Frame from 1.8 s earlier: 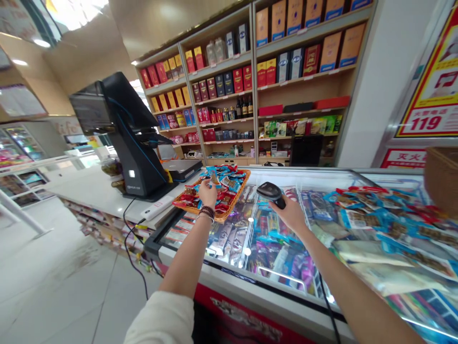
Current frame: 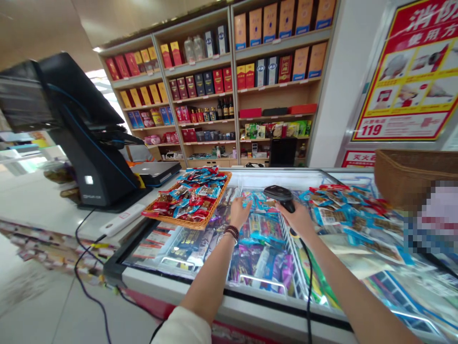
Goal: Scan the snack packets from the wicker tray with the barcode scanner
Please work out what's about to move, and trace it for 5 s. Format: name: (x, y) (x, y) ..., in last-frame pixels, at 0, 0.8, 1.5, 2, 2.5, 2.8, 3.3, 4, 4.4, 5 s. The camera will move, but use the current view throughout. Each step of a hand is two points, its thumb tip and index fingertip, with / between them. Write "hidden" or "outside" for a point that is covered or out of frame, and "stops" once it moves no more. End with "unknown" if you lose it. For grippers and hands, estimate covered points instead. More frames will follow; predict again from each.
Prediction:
black barcode scanner: (280, 196) (269, 203) (267, 206) (354, 187) (422, 202) (345, 183) (261, 191) (250, 198) (267, 201) (261, 206)
blue snack packet: (247, 200) (245, 204) (242, 200) (274, 193) (316, 198) hidden hidden hidden hidden hidden
blue snack packet: hidden hidden hidden hidden hidden hidden hidden (199, 185) (242, 191) (241, 195)
left hand: (253, 203)/(250, 200) (251, 207)/(247, 202) (240, 208)/(239, 199) (277, 199)/(270, 193) (314, 206)/(315, 194) (257, 195)/(262, 188) (201, 192)/(201, 187) (200, 185)/(197, 184) (237, 193)/(237, 191) (236, 198)/(236, 194)
right hand: (276, 203)/(282, 211) (268, 211)/(272, 213) (269, 215)/(271, 212) (348, 196)/(354, 202) (411, 210)/(416, 221) (338, 190)/(345, 201) (257, 198)/(262, 204) (249, 207)/(253, 208) (264, 209)/(268, 212) (261, 214)/(265, 217)

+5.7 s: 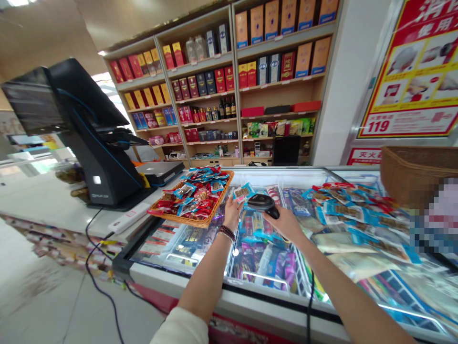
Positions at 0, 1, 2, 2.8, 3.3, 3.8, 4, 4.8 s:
black barcode scanner: (263, 204) (262, 205) (260, 206) (261, 207) (340, 192) (392, 195) (318, 187) (252, 201)
blue snack packet: (243, 193) (243, 194) (242, 192) (243, 193) (286, 192) (306, 192) hidden hidden
left hand: (239, 197)/(238, 192) (239, 198)/(238, 194) (238, 198)/(236, 193) (238, 198)/(233, 192) (279, 192)/(275, 188) (296, 192)/(293, 184) (246, 190)/(245, 182) (209, 188)/(207, 187)
right hand: (264, 212)/(268, 217) (262, 213)/(266, 215) (260, 215)/(264, 218) (261, 216)/(265, 220) (335, 200)/(340, 208) (384, 203)/(394, 219) (313, 194)/(320, 205) (250, 210)/(255, 211)

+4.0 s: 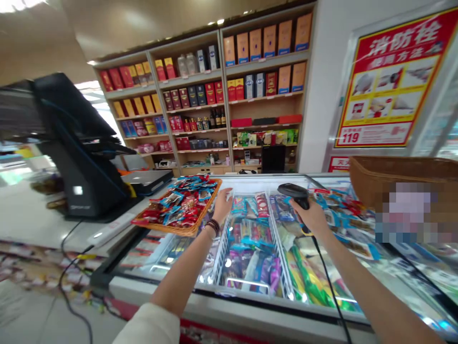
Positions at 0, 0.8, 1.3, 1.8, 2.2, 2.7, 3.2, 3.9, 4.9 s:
black barcode scanner: (295, 193) (237, 208) (251, 202) (247, 206) (289, 195) (376, 205) (311, 203) (244, 202) (245, 202)
red snack packet: hidden (195, 195) (228, 201) (227, 202) (235, 199) (306, 196) hidden hidden hidden
left hand: (232, 197)/(231, 190) (196, 196)/(195, 196) (232, 205)/(230, 203) (232, 206)/(228, 204) (240, 200)/(237, 198) (303, 197)/(299, 188) (224, 193)/(228, 186) (189, 207)/(192, 206) (217, 197)/(218, 197)
right hand: (290, 199)/(297, 209) (234, 217)/(240, 217) (247, 210)/(253, 218) (242, 213)/(250, 221) (283, 201)/(291, 209) (366, 210)/(377, 227) unknown

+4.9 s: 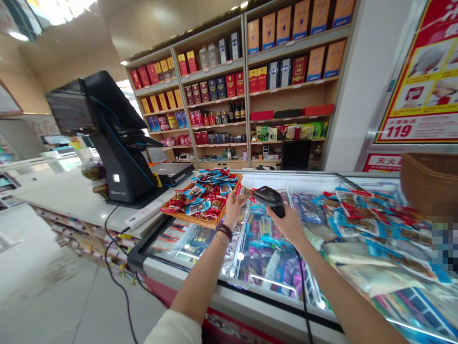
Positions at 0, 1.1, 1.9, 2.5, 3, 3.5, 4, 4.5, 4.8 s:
black barcode scanner: (270, 199) (354, 194) (389, 201) (268, 193) (255, 204) (270, 196) (271, 198) (265, 206) (265, 204)
red snack packet: (244, 194) (282, 188) (311, 197) hidden hidden hidden hidden hidden hidden
red snack packet: hidden hidden hidden hidden (216, 197) (245, 189) (248, 194) (240, 195) (240, 195)
left hand: (240, 192)/(240, 192) (275, 182)/(274, 185) (295, 200)/(304, 192) (219, 206)/(211, 202) (221, 204)/(215, 198) (246, 192)/(242, 183) (251, 201)/(242, 188) (242, 200)/(232, 188) (243, 200)/(232, 189)
right hand: (267, 207)/(271, 211) (349, 202)/(355, 209) (381, 210)/(388, 222) (264, 201)/(268, 206) (255, 214)/(258, 212) (266, 205)/(270, 209) (269, 205)/(272, 211) (265, 214)/(269, 219) (266, 213)/(270, 218)

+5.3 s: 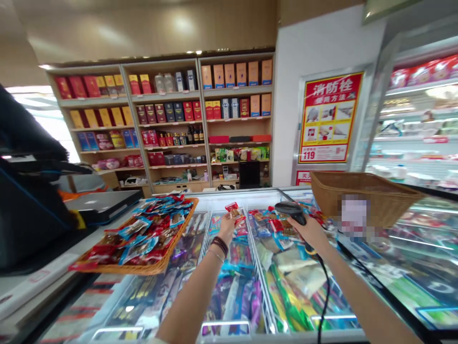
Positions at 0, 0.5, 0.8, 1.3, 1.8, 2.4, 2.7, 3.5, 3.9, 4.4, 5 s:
black barcode scanner: (291, 211) (318, 218) (268, 212) (212, 225) (208, 229) (220, 224) (214, 231) (244, 219) (310, 212) (286, 213) (213, 221)
red snack packet: (235, 213) (261, 215) hidden hidden hidden hidden hidden hidden hidden hidden hidden
blue snack packet: hidden hidden hidden (135, 231) (133, 229) (195, 219) (192, 225) (240, 215) (260, 211) (270, 199) (270, 199)
left hand: (238, 217)/(235, 212) (259, 216)/(256, 208) (213, 214)/(215, 205) (137, 254)/(147, 237) (151, 239)/(149, 233) (202, 229)/(200, 227) (199, 231)/(196, 230) unknown
right hand: (288, 218)/(294, 227) (314, 225)/(320, 234) (265, 219)/(270, 227) (210, 234)/(214, 237) (207, 239)/(212, 240) (216, 234)/(220, 237) (214, 241)/(218, 242) (242, 227)/(247, 234) (306, 218)/(312, 228) (282, 220)/(288, 229) (210, 229)/(215, 235)

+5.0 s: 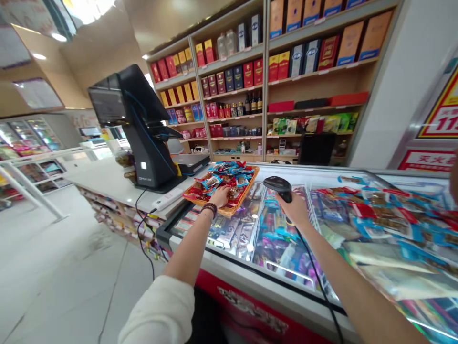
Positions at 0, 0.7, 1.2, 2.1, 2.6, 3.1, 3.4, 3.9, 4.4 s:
black barcode scanner: (279, 186) (273, 192) (288, 188) (278, 195) (348, 190) outside (375, 194) (281, 187) (278, 192)
red snack packet: hidden (228, 179) (264, 183) (258, 189) (281, 187) (344, 191) hidden hidden hidden
left hand: (227, 198)/(230, 190) (232, 182)/(232, 184) (261, 181)/(263, 186) (258, 198)/(256, 191) (283, 189)/(282, 189) (336, 200)/(342, 189) (287, 191)/(294, 183) (231, 193)/(231, 187) unknown
right hand: (276, 193)/(279, 200) (271, 201)/(274, 203) (282, 195)/(286, 202) (275, 201)/(281, 210) (339, 197)/(346, 208) (443, 215)/(455, 234) (368, 201)/(375, 214) (277, 194)/(281, 200) (275, 199)/(278, 203)

